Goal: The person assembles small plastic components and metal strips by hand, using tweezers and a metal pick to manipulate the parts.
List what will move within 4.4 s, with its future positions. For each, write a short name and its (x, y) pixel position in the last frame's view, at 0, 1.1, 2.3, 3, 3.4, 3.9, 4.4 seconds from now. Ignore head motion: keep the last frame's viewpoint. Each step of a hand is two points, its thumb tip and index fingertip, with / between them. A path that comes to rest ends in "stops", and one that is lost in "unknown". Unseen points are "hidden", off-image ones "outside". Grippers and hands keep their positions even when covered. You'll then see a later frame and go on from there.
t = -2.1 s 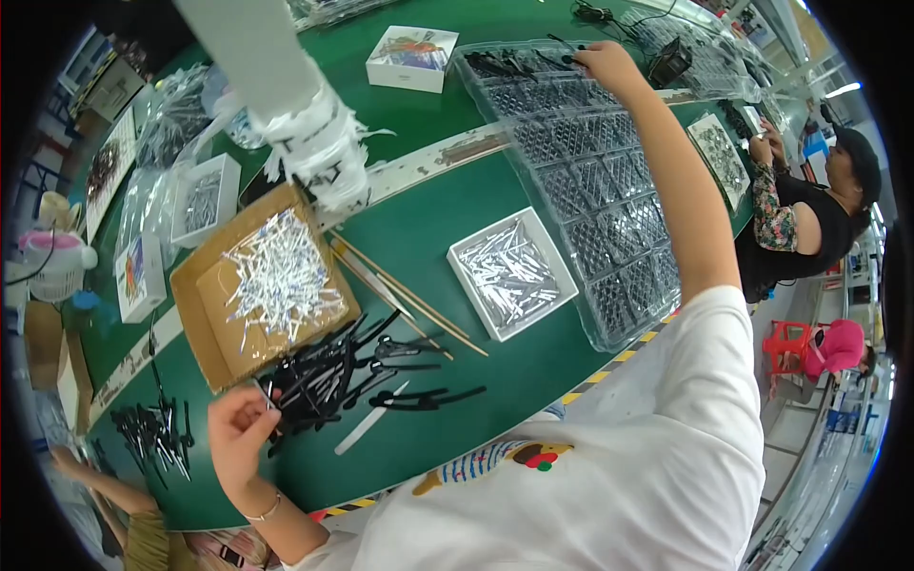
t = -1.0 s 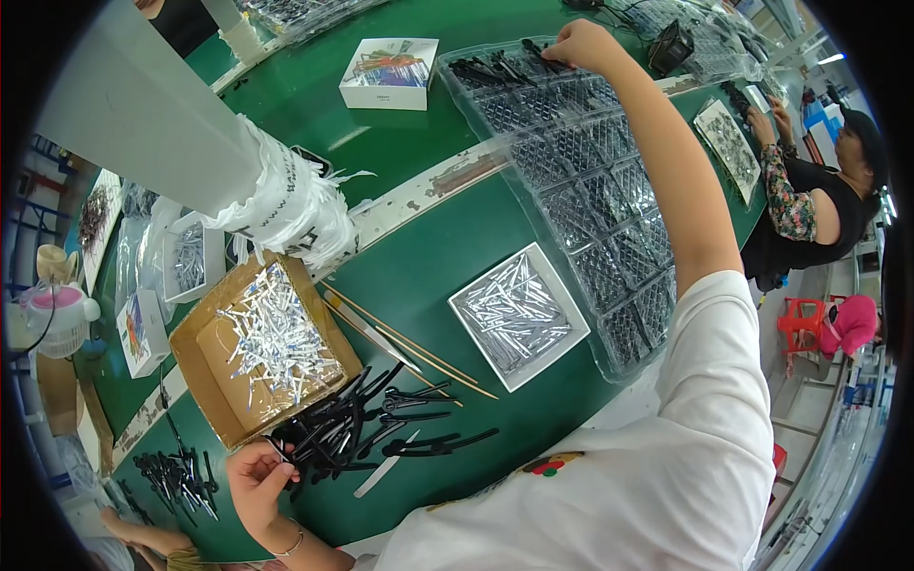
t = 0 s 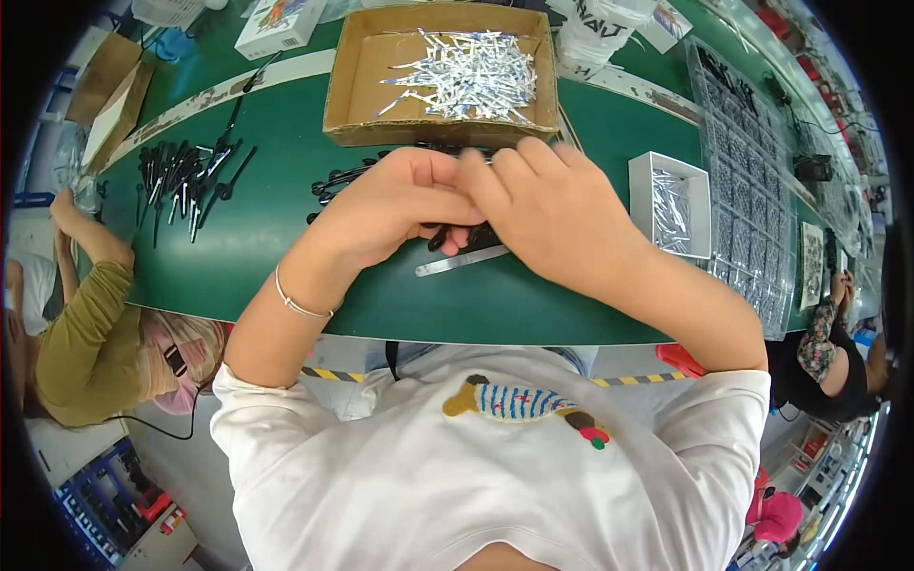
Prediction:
black plastic clips: (451, 233) (762, 117) hidden hidden hidden hidden hidden
black plastic clips: hidden hidden (468, 216) (787, 123) (785, 120) hidden hidden
pile of black plastic clips: (357, 186) (357, 186) (357, 186) (357, 186) (357, 186) (432, 202) (433, 172)
left hand: (478, 210)/(480, 212) (449, 216)/(460, 201) (466, 223)/(476, 206) (460, 223)/(487, 202) (455, 220)/(471, 197) (407, 234)/(421, 154) (408, 240)/(379, 152)
right hand: (501, 204)/(492, 169) (763, 120)/(773, 132) (522, 255)/(520, 216) (788, 132)/(785, 135) (781, 121)/(780, 133) (737, 135)/(746, 117) (466, 229)/(482, 133)

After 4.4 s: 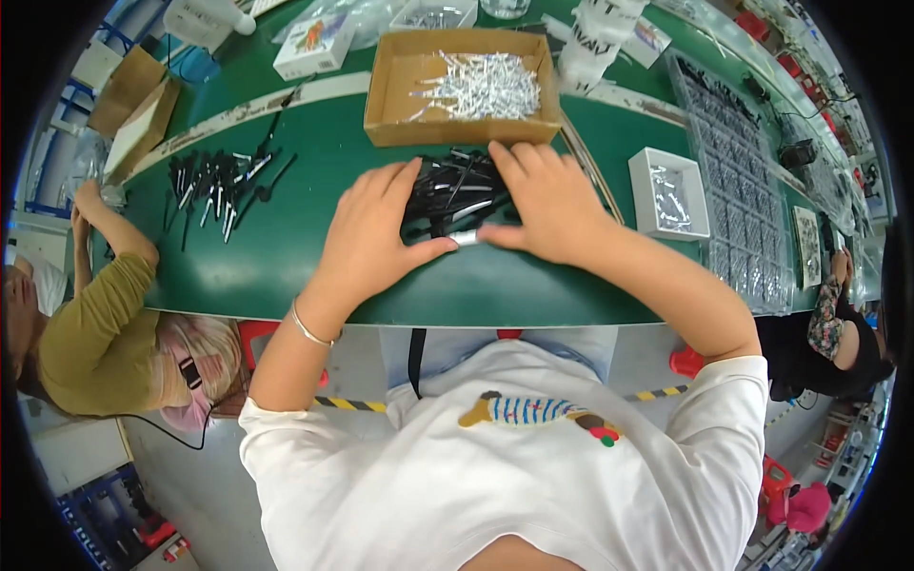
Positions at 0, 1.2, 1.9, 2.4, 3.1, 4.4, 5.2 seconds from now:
pile of black plastic clips: (454, 193) (446, 181) (420, 195) (413, 195) (415, 189) (422, 183) (442, 181)
black plastic clips: hidden (661, 138) (761, 126) (772, 116) (775, 137) (761, 147) hidden
left hand: (442, 240)/(418, 161) (427, 195)/(428, 164) (410, 201)/(407, 171) (404, 203)/(400, 170) (407, 197)/(403, 169) (414, 191)/(410, 163) (432, 196)/(434, 170)
right hand: (492, 230)/(502, 146) (680, 165)/(673, 159) (768, 138)/(773, 148) (778, 128)/(779, 136) (776, 142)/(778, 153) (762, 157)/(769, 164) (587, 250)/(611, 215)

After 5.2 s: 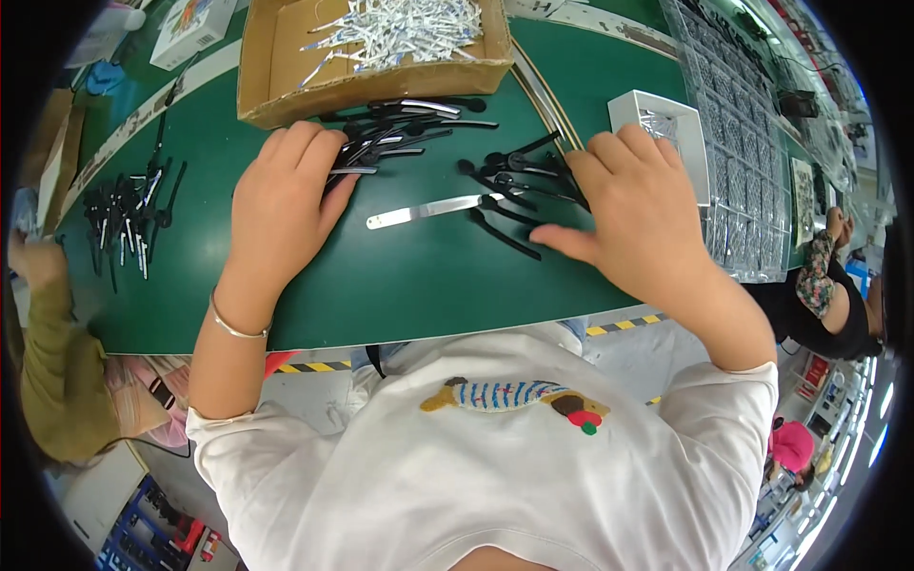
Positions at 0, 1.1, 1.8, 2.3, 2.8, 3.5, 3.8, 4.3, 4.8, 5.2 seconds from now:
pile of black plastic clips: (360, 147) (365, 150) (352, 155) (350, 152) (359, 147) (349, 161) (348, 162) (369, 148) (361, 154) (349, 154)
black plastic clips: (531, 188) (662, 195) (767, 101) (767, 99) hidden hidden hidden hidden hidden hidden
black plastic clips: hidden (531, 173) (531, 173) (531, 173) (531, 173) (538, 191) (581, 205) (783, 106) (760, 82) hidden
left hand: (344, 176)/(339, 144) (332, 177)/(332, 140) (322, 187)/(312, 155) (321, 182)/(313, 150) (330, 177)/(325, 149) (341, 183)/(336, 150) (342, 183)/(337, 148) (337, 185)/(333, 151) (333, 192)/(325, 156) (342, 177)/(334, 142)
right hand: (556, 227)/(590, 181) (683, 236)/(688, 223) (774, 117)/(778, 128) (782, 110)/(787, 111) (767, 96)/(769, 96) (578, 223)/(583, 207) (601, 227)/(607, 218) (786, 128)/(791, 139) (772, 84)/(781, 113) (534, 247)/(548, 190)

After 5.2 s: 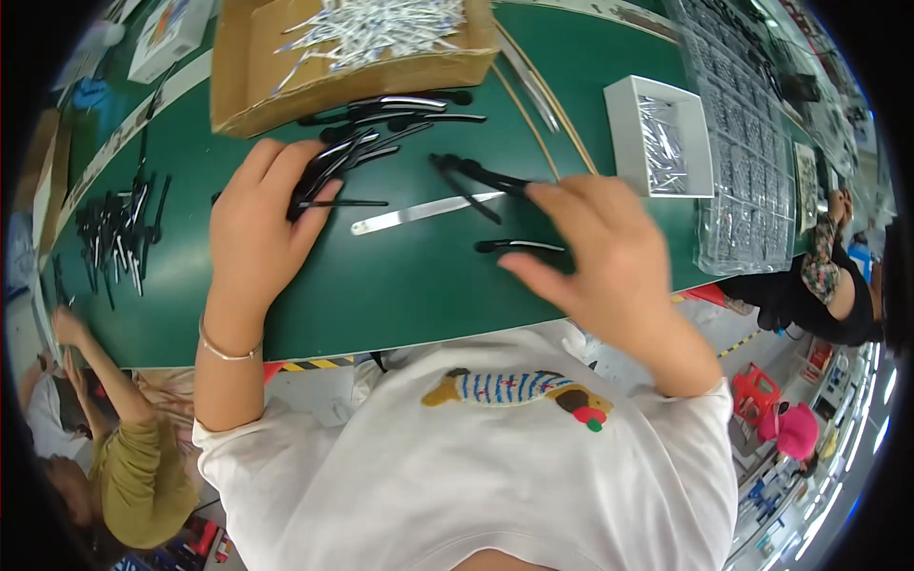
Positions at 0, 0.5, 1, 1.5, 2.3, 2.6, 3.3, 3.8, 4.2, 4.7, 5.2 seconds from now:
pile of black plastic clips: (334, 161) (332, 170) (332, 175) (330, 170) (329, 168) (333, 166) (332, 164) (329, 168) (337, 190) (350, 193) (350, 193)
black plastic clips: (493, 180) (535, 194) (473, 190) (641, 142) (757, 63) (752, 63) (749, 64) hidden hidden hidden hidden
black plastic clips: hidden hidden hidden hidden hidden (395, 115) (395, 115) (395, 115) (401, 107) (405, 114) (503, 83)
left hand: (329, 185)/(318, 150) (326, 190)/(321, 155) (317, 200)/(310, 163) (316, 198)/(308, 162) (316, 196)/(305, 158) (323, 191)/(316, 149) (320, 195)/(309, 157) (328, 191)/(315, 154) (318, 221)/(324, 172) (312, 172)/(297, 126) (327, 144)/(328, 124)
right hand: (532, 251)/(545, 191) (555, 216)/(558, 211) (513, 223)/(516, 218) (671, 173)/(674, 157) (772, 75)/(774, 95) (762, 80)/(757, 69) (757, 75)/(761, 74) (635, 58)/(633, 26) (442, 133)/(450, 106) (440, 124)/(442, 115) (530, 115)/(526, 107)

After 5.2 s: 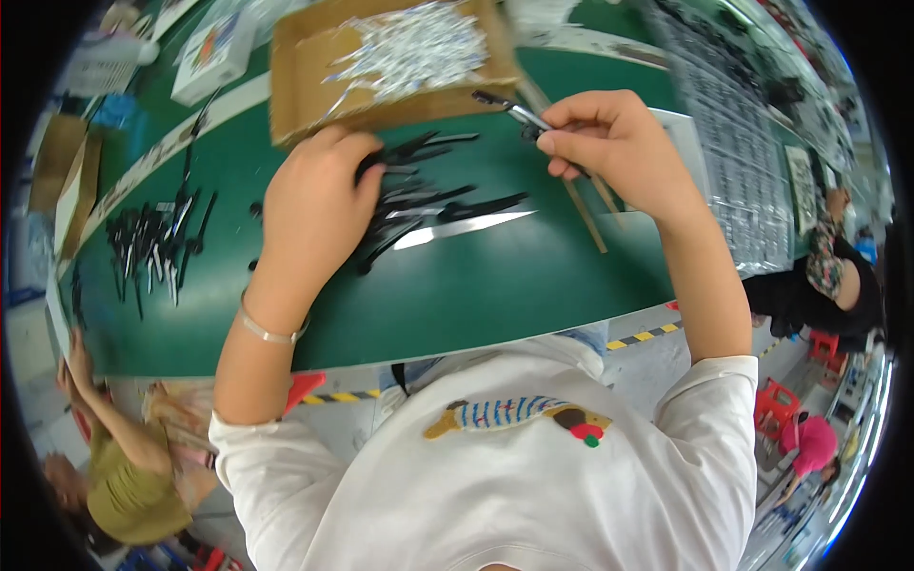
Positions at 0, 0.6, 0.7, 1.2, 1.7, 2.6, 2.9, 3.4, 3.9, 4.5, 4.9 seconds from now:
black plastic clips: (520, 116) (723, 76) (723, 78) (721, 64) (749, 56) (714, 56) (705, 59) (717, 69) hidden hidden hidden
left hand: (371, 168)/(372, 151) (356, 170)/(361, 150) (354, 171)/(360, 152) (352, 171)/(357, 152) (352, 171)/(358, 151) (352, 170)/(360, 150) (353, 173)/(360, 152) (349, 174)/(358, 152) (354, 174)/(362, 156) (382, 168)/(381, 156) (371, 172)/(370, 160)
right hand: (544, 140)/(540, 135) (728, 76)/(737, 89) (727, 77)/(736, 88) (728, 69)/(730, 67) (756, 73)/(758, 69) (706, 54)/(722, 75) (705, 53)/(717, 72) (714, 63)/(719, 71) (739, 54)/(748, 63) (514, 210)/(502, 194) (518, 192)/(520, 187)

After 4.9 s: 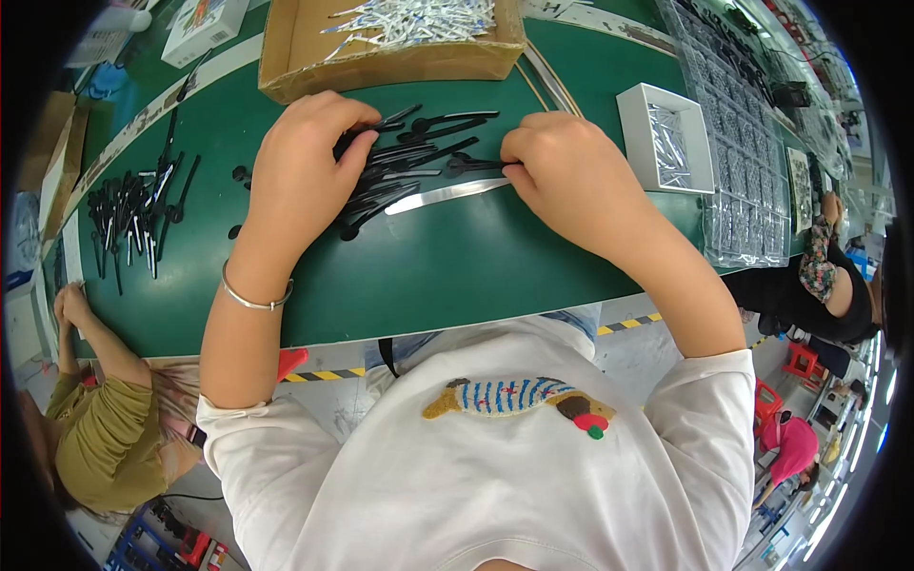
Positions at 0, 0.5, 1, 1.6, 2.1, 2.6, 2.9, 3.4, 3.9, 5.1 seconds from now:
black plastic clips: (477, 166) (738, 74) (736, 63) hidden hidden hidden hidden hidden hidden hidden
black plastic clips: (378, 124) (349, 137) (342, 134) (479, 190) (716, 50) hidden hidden hidden hidden hidden
black plastic clips: hidden hidden (453, 117) (453, 117) (453, 117) (453, 117) (443, 105) (562, 73) (679, 65) outside
black plastic clips: hidden hidden hidden hidden (377, 164) (371, 142) (359, 120) (314, 131) (283, 122) (257, 146)
left hand: (368, 135)/(367, 122) (337, 138)/(338, 129) (343, 139)/(344, 123) (436, 221)/(436, 158) (359, 195)/(365, 149) (359, 151)/(361, 133) (347, 138)/(349, 118) (306, 123)/(328, 117) (273, 123)/(290, 103) (252, 146)/(257, 131)
right hand: (522, 164)/(524, 159) (740, 90)/(739, 85) (741, 58)/(756, 68) (567, 205)/(578, 194) (722, 59)/(726, 65) (662, 34)/(679, 40) (477, 139)/(481, 113) (471, 128)/(473, 114) (675, 119)/(687, 93) (679, 7)/(685, 10)

